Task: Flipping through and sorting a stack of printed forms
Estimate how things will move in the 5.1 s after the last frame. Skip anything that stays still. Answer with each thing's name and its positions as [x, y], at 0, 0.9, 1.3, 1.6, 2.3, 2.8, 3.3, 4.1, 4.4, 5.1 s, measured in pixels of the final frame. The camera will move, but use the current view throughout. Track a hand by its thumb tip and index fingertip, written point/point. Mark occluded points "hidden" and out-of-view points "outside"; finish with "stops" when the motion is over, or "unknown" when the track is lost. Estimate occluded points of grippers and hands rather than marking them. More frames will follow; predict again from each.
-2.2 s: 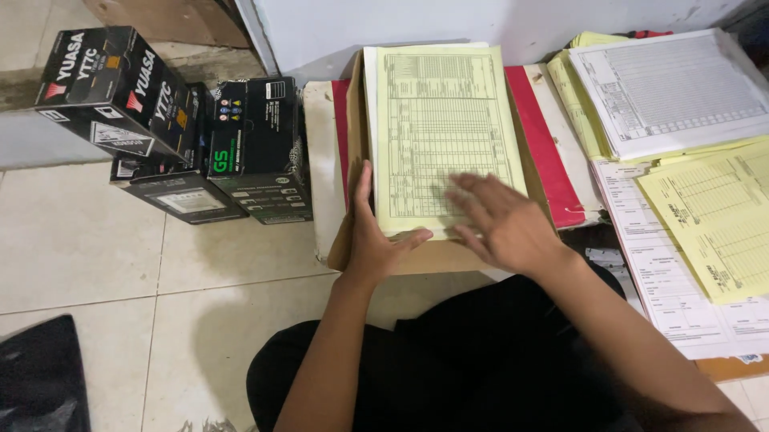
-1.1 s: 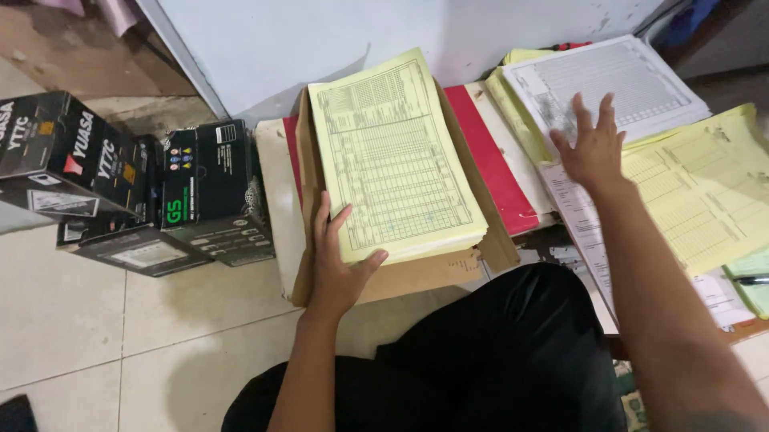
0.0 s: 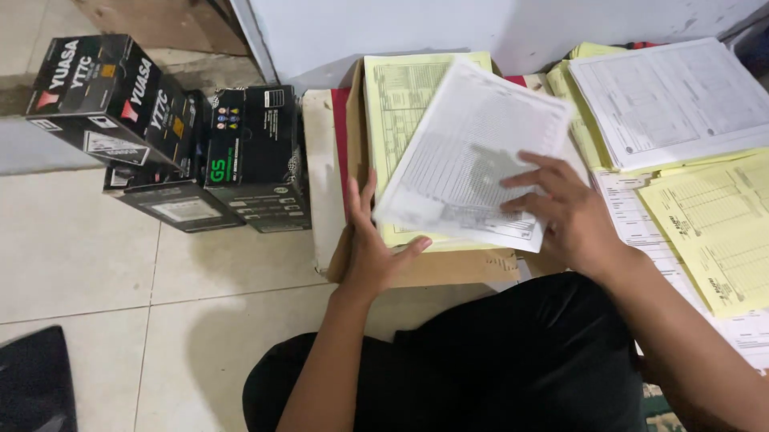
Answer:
white form with dense grid: [478, 156] [454, 143] [443, 144] [443, 144] [443, 144] [443, 144] [443, 144] [443, 144] [443, 144] hidden
yellow four-receipt form: [721, 228] [721, 228] [721, 228] [721, 228] [721, 228] [759, 216] [744, 195] [514, 156] [483, 154] [452, 151]
left hand: [429, 243]/[356, 180] [436, 249]/[380, 180] [432, 242]/[384, 179] [432, 242]/[384, 179] [428, 243]/[402, 193] [426, 243]/[401, 194] [425, 243]/[367, 180] [429, 244]/[373, 180] [428, 244]/[383, 186] [428, 246]/[362, 180]
right hand: [532, 212]/[507, 209] [496, 194]/[493, 185] [541, 182]/[523, 147] [544, 221]/[555, 182] [582, 220]/[611, 189] [705, 237]/[711, 246] [628, 184]/[608, 171] [470, 216]/[464, 220] [472, 214]/[456, 213] [460, 228]/[432, 219]

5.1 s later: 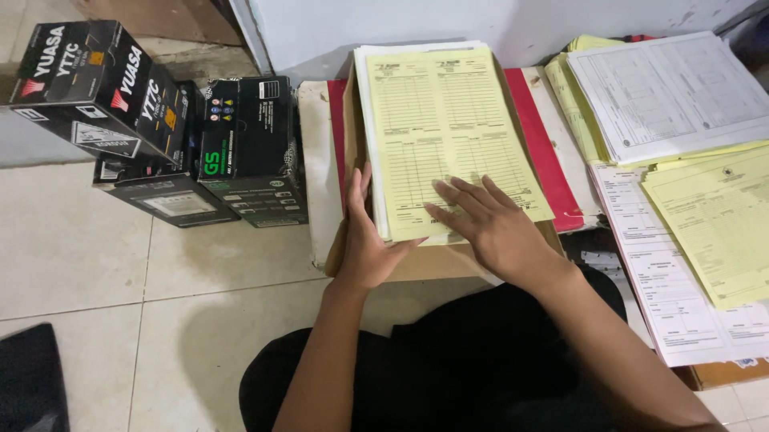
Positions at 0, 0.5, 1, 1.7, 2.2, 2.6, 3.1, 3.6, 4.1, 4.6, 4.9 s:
white two-table form: [668, 94] [668, 94] [668, 94] [668, 94] [668, 94] [678, 91] [551, 108] [446, 178] [445, 148] [448, 148] [442, 142]
left hand: [427, 238]/[359, 172] [423, 236]/[370, 169] [429, 243]/[376, 172] [421, 237]/[390, 180] [430, 243]/[388, 180] [432, 241]/[385, 175] [434, 241]/[383, 176] [414, 223]/[369, 174] [439, 257]/[369, 173] [430, 243]/[374, 174] [428, 238]/[381, 177]
right hand: [459, 220]/[430, 211] [453, 229]/[428, 204] [500, 240]/[523, 194] [660, 220]/[704, 207] [621, 146]/[640, 117] [648, 134]/[647, 118] [536, 150]/[545, 131] [499, 259]/[495, 255] [510, 227]/[498, 218] [507, 229]/[493, 215] [503, 223]/[493, 206]

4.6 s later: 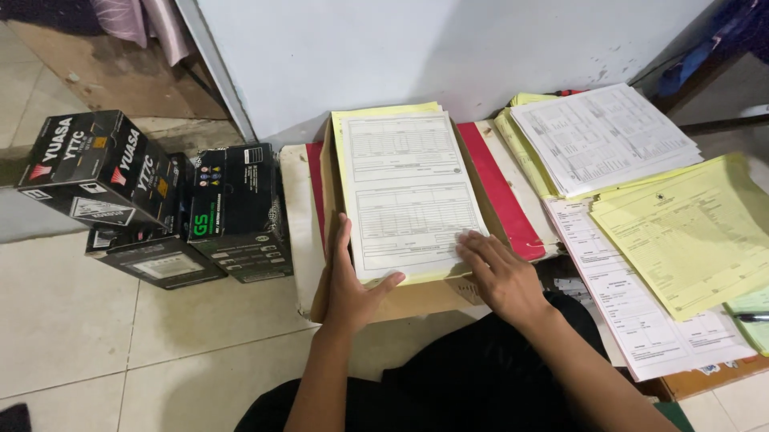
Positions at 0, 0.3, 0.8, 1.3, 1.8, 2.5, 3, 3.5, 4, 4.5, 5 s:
yellow form with emblem: [687, 233] [687, 233] [687, 233] [687, 233] [687, 233] [687, 233] [687, 233] [687, 233] [651, 235] [674, 226] [653, 223]
left hand: [405, 277]/[350, 219] [402, 272]/[356, 222] [397, 254]/[357, 215] [369, 166]/[340, 157] [360, 140]/[330, 126] [402, 133]/[388, 114] [407, 131]/[390, 113] [415, 238]/[381, 191] [404, 277]/[353, 228] [401, 281]/[349, 225] [403, 277]/[375, 244]
right hand: [472, 259]/[459, 247] [468, 254]/[457, 239] [471, 245]/[473, 220] [466, 182]/[473, 166] [452, 148]/[467, 134] [417, 273]/[427, 255] [416, 268]/[426, 246] [514, 223]/[529, 204] [623, 278]/[651, 264] [670, 255]/[674, 253] [667, 217]/[673, 236]

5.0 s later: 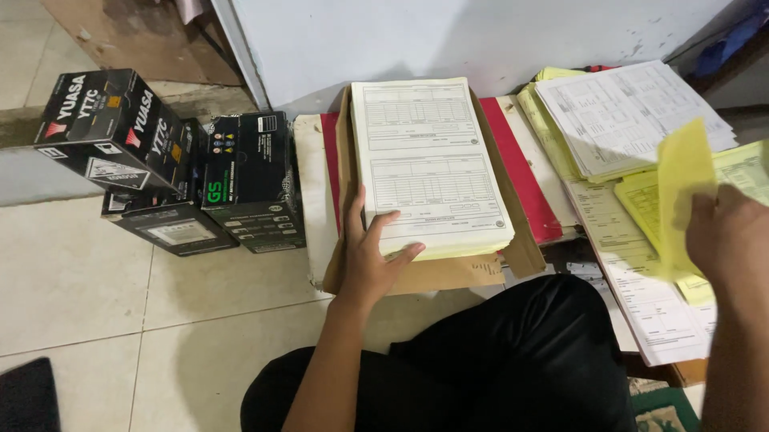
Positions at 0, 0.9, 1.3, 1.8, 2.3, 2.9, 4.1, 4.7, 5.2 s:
yellow form with emblem: [687, 198] [430, 152] [426, 164] stops
white form with small boxes: [631, 116] [631, 116] [631, 116] [631, 116] [631, 116] [633, 114] [630, 124] [617, 129] [467, 151]
left hand: [424, 247]/[396, 213] [422, 249]/[364, 193] [422, 246]/[365, 192] [418, 244]/[387, 200] [417, 247]/[383, 200] [417, 248]/[383, 200] [419, 245]/[384, 199] [423, 247]/[387, 202] [423, 246]/[367, 192]
right hand: [702, 193]/[705, 213] [447, 222]/[429, 207] [437, 234]/[424, 213] [451, 220]/[450, 187] [588, 151]/[602, 130] [582, 155]/[597, 148] [581, 168]/[599, 163] [602, 143]/[603, 139] [479, 217]/[474, 211]

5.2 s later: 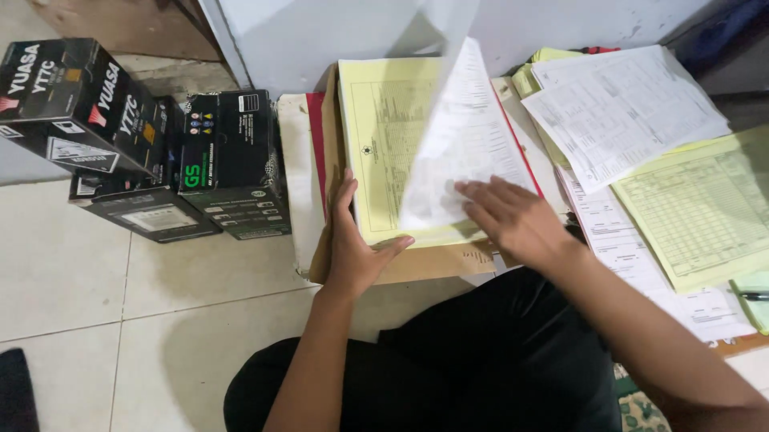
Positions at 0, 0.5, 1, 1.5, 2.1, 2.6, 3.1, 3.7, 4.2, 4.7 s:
white form with small boxes: [463, 138] [424, 146] [423, 154] [424, 152] [421, 152] [415, 145] stops
yellow ledger form: [699, 206] [699, 206] [699, 206] [699, 206] [699, 206] [699, 206] [699, 206] [723, 196] [710, 211] [692, 135]
left hand: [414, 238]/[355, 181] [417, 248]/[353, 179] [416, 248]/[357, 181] [413, 245]/[369, 185] [412, 243]/[372, 187] [372, 119]/[336, 113] [389, 91]/[340, 71] [382, 219]/[330, 171] [406, 242]/[373, 196] [406, 242]/[346, 186]
right hand: [472, 208]/[468, 202] [456, 227]/[454, 212] [484, 220]/[502, 186] [471, 237]/[489, 197] [477, 234]/[490, 195] [478, 123]/[480, 112] [462, 87]/[476, 76] [626, 241]/[656, 218] [668, 253]/[685, 253] [675, 151]/[668, 149]

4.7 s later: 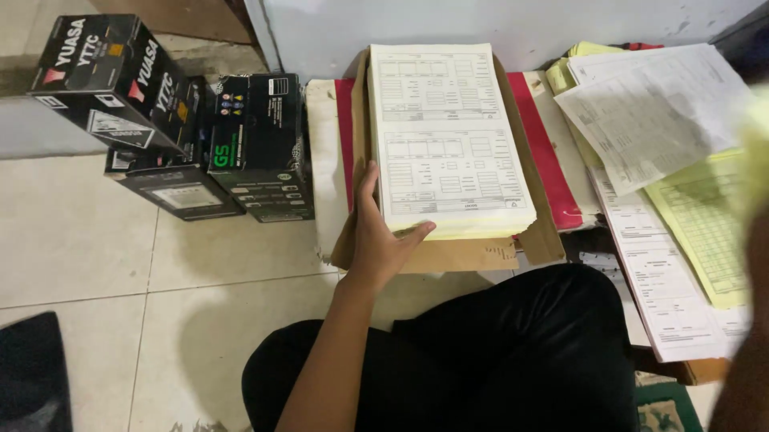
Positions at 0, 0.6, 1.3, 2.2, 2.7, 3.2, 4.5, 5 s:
yellow ledger form: [757, 126] [454, 114] [454, 133] [452, 138] [452, 138] [452, 138] hidden hidden
white form with small boxes: [655, 116] [655, 116] [655, 116] [678, 110] [660, 113] [564, 79] [449, 135] [446, 132]
left hand: [435, 226]/[378, 167] [435, 223]/[379, 164] [439, 230]/[386, 166] [438, 227]/[401, 178] [438, 225]/[393, 173] [435, 222]/[390, 175] [434, 222]/[388, 169] [429, 220]/[381, 161]
right hand: [728, 147]/[720, 146] [493, 200]/[475, 192] [492, 214]/[495, 194] [604, 143]/[614, 140] [580, 136]/[596, 128] [530, 125]/[534, 114] [494, 226]/[520, 178] [496, 227]/[519, 172]

